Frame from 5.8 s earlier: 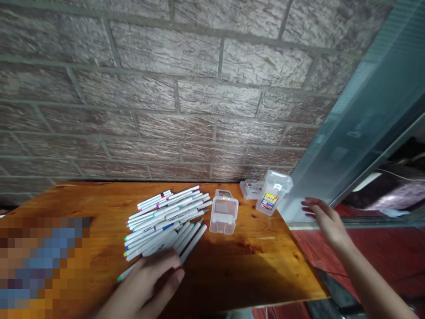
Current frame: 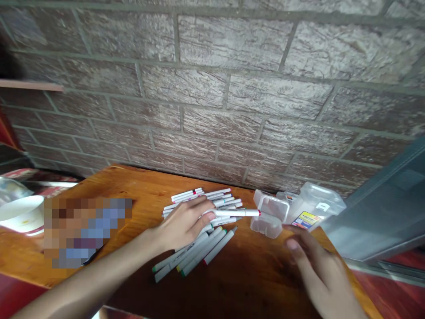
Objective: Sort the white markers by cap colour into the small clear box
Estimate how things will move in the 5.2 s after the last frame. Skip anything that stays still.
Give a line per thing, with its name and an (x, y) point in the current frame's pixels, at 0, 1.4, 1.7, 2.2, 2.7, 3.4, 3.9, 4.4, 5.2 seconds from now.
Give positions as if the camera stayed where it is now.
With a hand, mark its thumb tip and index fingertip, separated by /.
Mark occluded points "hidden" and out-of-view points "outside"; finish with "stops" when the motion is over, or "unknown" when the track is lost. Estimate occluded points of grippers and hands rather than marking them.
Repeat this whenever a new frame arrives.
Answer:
white marker with pink-red ends, number 15: (234, 213) (242, 216) (236, 217) (235, 217) (237, 216) (235, 219) (236, 212) (236, 219) (235, 212)
left hand: (213, 214)/(212, 221) (230, 207)/(226, 211) (219, 209)/(223, 214) (222, 211)/(224, 213) (217, 206)/(224, 208) (222, 215)/(224, 214) (214, 203)/(223, 205) (225, 217)/(224, 214) (218, 205)/(224, 206)
right hand: (289, 243)/(284, 230) (254, 216)/(251, 215) (258, 216)/(249, 216) (251, 218)/(246, 215) (253, 217)/(247, 213) (248, 221)/(245, 216) (260, 212)/(252, 211) (248, 223)/(247, 217) (256, 213)/(250, 211)

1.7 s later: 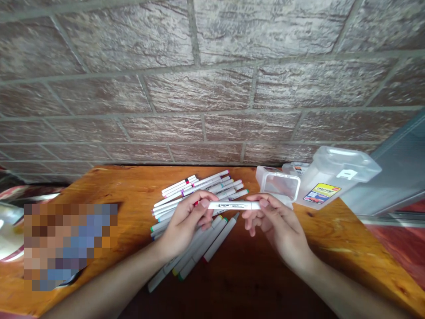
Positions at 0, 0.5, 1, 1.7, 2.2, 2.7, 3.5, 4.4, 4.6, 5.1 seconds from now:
left hand: (209, 199)/(217, 203) (213, 201)/(218, 202) (206, 196)/(218, 195) (214, 205)/(219, 202) (201, 193)/(216, 193) (218, 207)/(219, 202) (207, 194)/(217, 193) (205, 193)/(216, 194) (211, 198)/(217, 195) (219, 205)/(218, 202)
right hand: (260, 200)/(249, 201) (252, 204)/(245, 200) (254, 202)/(246, 198) (248, 208)/(244, 202) (263, 195)/(252, 195) (248, 210)/(247, 202) (258, 197)/(250, 195) (258, 196)/(249, 194) (254, 200)/(249, 198) (247, 209)/(248, 205)

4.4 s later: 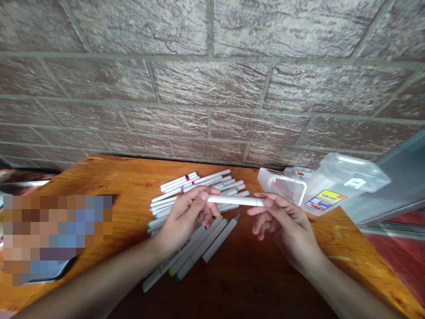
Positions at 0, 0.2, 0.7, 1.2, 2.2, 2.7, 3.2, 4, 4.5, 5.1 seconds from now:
left hand: (209, 192)/(221, 194) (216, 198)/(221, 195) (224, 205)/(222, 203) (212, 195)/(222, 195) (218, 200)/(222, 196) (224, 208)/(224, 204) (219, 200)/(223, 198) (207, 192)/(219, 193) (217, 199)/(222, 197) (223, 206)/(222, 203)
right hand: (265, 199)/(255, 196) (261, 203)/(254, 200) (252, 211)/(253, 208) (263, 200)/(254, 197) (256, 207)/(253, 200) (254, 208)/(254, 208) (257, 204)/(253, 206) (269, 197)/(257, 194) (261, 202)/(256, 199) (257, 204)/(256, 205)

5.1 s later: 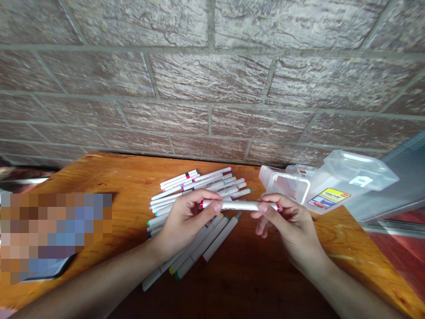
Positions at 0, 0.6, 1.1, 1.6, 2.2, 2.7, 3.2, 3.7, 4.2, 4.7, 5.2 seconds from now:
white marker with pink-red ends, number 15: (240, 206) (239, 201) (238, 198) (239, 201) (239, 206) (239, 205) (239, 203) (239, 201) (239, 202) (239, 202) (231, 201)
left hand: (224, 205)/(223, 202) (214, 192)/(220, 192) (208, 189)/(218, 190) (218, 196)/(222, 193) (226, 205)/(224, 203) (225, 204)/(226, 203) (217, 198)/(223, 197) (211, 192)/(220, 193) (206, 193)/(219, 192) (205, 195)/(218, 193) (207, 188)/(213, 190)
right hand: (260, 202)/(258, 204) (267, 196)/(256, 197) (271, 192)/(257, 195) (263, 201)/(254, 198) (255, 207)/(253, 206) (257, 204)/(254, 201) (263, 200)/(255, 196) (271, 197)/(258, 195) (273, 203)/(259, 196) (274, 204)/(258, 197) (256, 206)/(248, 204)

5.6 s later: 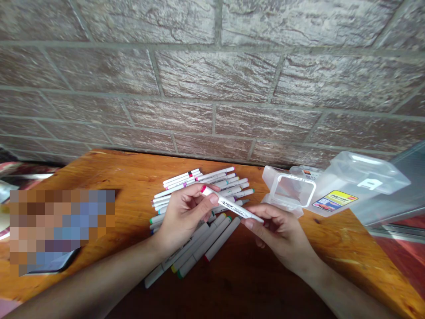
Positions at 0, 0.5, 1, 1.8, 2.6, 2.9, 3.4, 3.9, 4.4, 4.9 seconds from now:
white marker with pink-red ends, number 15: (232, 206) (229, 205) (230, 208) (236, 218) (240, 238) (241, 239) (240, 238) (229, 204) (251, 209) (226, 210)
left hand: (220, 195)/(221, 194) (222, 197)/(221, 201) (222, 200)/(219, 206) (232, 227)/(239, 213) (242, 258)/(249, 241) (241, 258)/(248, 241) (242, 254)/(250, 238) (219, 198)/(219, 196) (228, 212)/(228, 207) (224, 207)/(225, 201)
right hand: (244, 222)/(242, 217) (247, 218)/(242, 225) (242, 226)/(238, 220) (242, 226)/(239, 223) (244, 224)/(234, 215) (243, 225)/(234, 215) (242, 226)/(233, 219) (248, 221)/(243, 214) (264, 211)/(266, 204) (223, 219)/(217, 211)

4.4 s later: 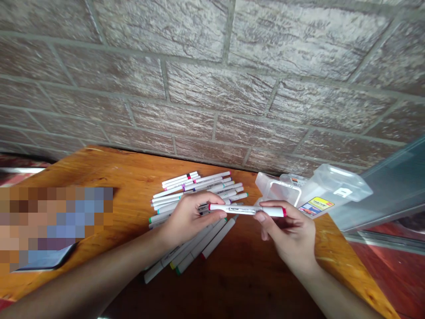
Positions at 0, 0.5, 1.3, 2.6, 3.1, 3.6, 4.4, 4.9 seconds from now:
white marker with pink-red ends, number 15: (247, 210) (225, 210) (228, 223) (224, 214) (226, 224) stops
left hand: (226, 213)/(226, 208) (223, 208)/(223, 203) (224, 217)/(218, 216) (227, 222)/(225, 217) (227, 223)/(226, 216) (227, 223)/(226, 216) (227, 221)/(226, 217) (225, 218)/(225, 217)
right hand: (258, 212)/(260, 206) (223, 218)/(219, 210) (227, 230)/(221, 217) (227, 225)/(223, 210) (228, 230)/(221, 221) stops

